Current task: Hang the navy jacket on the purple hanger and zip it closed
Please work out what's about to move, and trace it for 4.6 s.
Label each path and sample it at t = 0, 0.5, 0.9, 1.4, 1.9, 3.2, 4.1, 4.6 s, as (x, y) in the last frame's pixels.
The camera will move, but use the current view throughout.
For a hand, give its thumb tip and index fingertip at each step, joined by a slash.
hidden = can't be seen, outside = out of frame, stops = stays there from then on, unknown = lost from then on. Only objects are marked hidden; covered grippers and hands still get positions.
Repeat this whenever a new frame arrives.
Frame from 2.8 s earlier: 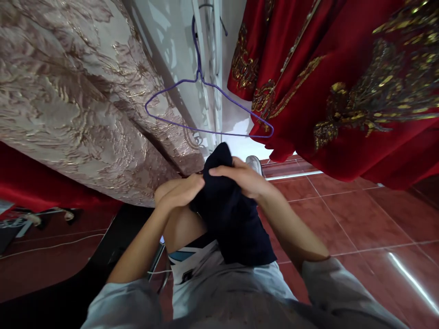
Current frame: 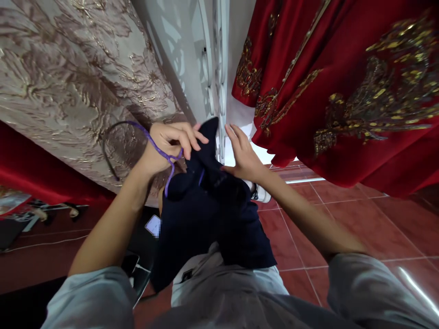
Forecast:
navy jacket: (209, 215) (220, 182) (222, 163) (222, 164) (225, 165) (235, 171) (233, 195) (226, 187)
purple wire hanger: (175, 163) (245, 107) (226, 81) (228, 93) (228, 93) (228, 93) (228, 93) (237, 95)
left hand: (197, 152)/(189, 158) (172, 147)/(181, 148) (186, 162)/(179, 155) (188, 181)/(187, 177) (224, 190)/(225, 189) unknown
right hand: (224, 164)/(223, 130) (266, 150)/(278, 122) (276, 135)/(277, 89) (220, 180)/(223, 184) (222, 186)/(223, 195) (232, 163)/(232, 172) (234, 135)/(230, 132) (251, 137)/(255, 143)

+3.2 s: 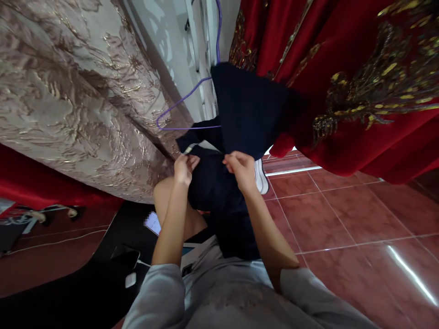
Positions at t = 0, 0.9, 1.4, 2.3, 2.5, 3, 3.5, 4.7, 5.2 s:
navy jacket: (230, 164) (229, 190) (220, 182) (234, 162) (237, 162) (239, 163) (228, 153) (217, 160) (207, 155)
purple wire hanger: (214, 78) (214, 78) (227, 78) (214, 74) (215, 73) (212, 67) (227, 11) (188, 68) (188, 73)
right hand: (226, 156)/(227, 166) (227, 126)/(222, 123) (245, 127)/(250, 134) (295, 100)/(290, 111) unknown

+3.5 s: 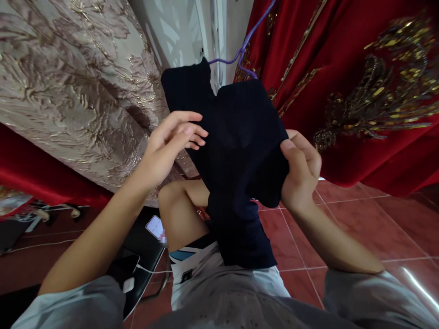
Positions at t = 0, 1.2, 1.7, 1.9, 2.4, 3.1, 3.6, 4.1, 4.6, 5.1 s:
navy jacket: (233, 160) (221, 166) (212, 161) (210, 161) (210, 160) (212, 164) (213, 165) (226, 172) (228, 210) (224, 193)
purple wire hanger: (239, 60) (202, 88) (202, 92) stops
left hand: (194, 126)/(200, 119) (207, 174)/(209, 154) (215, 183)/(218, 179) (217, 186)/(216, 181) (213, 185)/(198, 175) (220, 180)/(217, 186) (199, 125)/(194, 125) (183, 151)/(182, 158) (212, 164)/(215, 163) (192, 182)/(188, 180)
right hand: (283, 142)/(274, 151) (300, 108)/(293, 125) (226, 180)/(222, 190) (226, 174)/(225, 182) (223, 177)/(223, 188) (203, 112)/(205, 131) (209, 133)/(215, 145) (213, 175)/(221, 183) (200, 188)/(197, 176) (227, 153)/(235, 155)

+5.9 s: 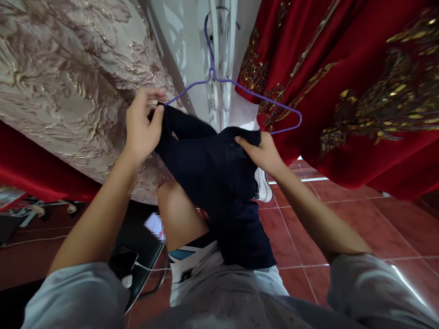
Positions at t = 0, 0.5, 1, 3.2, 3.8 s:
navy jacket: (219, 183) (234, 164) (231, 160) (225, 159) (226, 158)
purple wire hanger: (216, 90) (211, 80) (213, 80) (233, 82) (233, 82)
left hand: (164, 106)/(164, 100) (167, 95)/(161, 97) (171, 103)/(170, 103) unknown
right hand: (239, 138)/(244, 145) (288, 105)/(284, 115) (297, 98)/(264, 115) (230, 182)/(230, 192) (228, 185)/(227, 193)

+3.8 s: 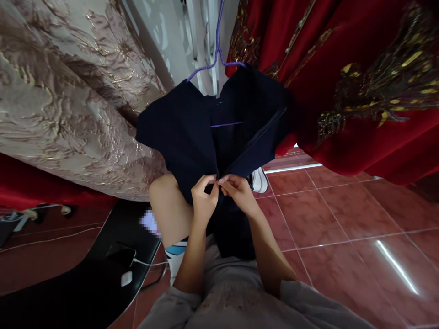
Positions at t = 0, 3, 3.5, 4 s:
navy jacket: (216, 151) (224, 186) (230, 194) (220, 195)
left hand: (218, 182)/(219, 184) (214, 164)/(210, 173) (184, 184)/(189, 183) (158, 183)/(164, 184)
right hand: (219, 180)/(219, 188) (217, 140)/(212, 131) (235, 123)/(229, 115) (208, 130)/(220, 142)

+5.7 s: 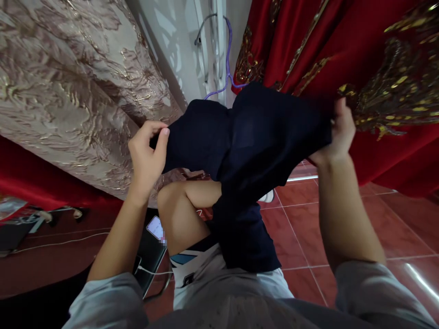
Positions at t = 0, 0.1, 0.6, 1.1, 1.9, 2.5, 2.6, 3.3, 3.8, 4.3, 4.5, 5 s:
navy jacket: (240, 164) (242, 164) (239, 199) (221, 213) (224, 168) (223, 160) (223, 161) (225, 163) (223, 163) (237, 164) (238, 164) (235, 217)
purple wire hanger: (227, 84) (229, 80) (172, 116) (169, 185) (205, 79) (207, 93) stops
left hand: (167, 130)/(169, 128) (164, 128)/(167, 126) (198, 148)/(196, 133) (156, 186)/(168, 188) (202, 173)/(207, 165) (215, 185)/(207, 180) (211, 185)/(197, 178) (227, 181)/(225, 185) (217, 131)/(216, 129) (175, 166)/(187, 164) (188, 176)/(197, 176) (214, 190)/(217, 188)
right hand: (327, 97)/(300, 112) (326, 96)/(311, 112) (269, 207)/(260, 191) (238, 170)/(234, 153) (312, 99)/(301, 112) (228, 179)/(223, 192) (226, 178)/(223, 192) (221, 112)/(213, 134) (224, 133)/(222, 151) (224, 171)/(222, 183) (227, 180)/(229, 174) (211, 193)/(206, 188)

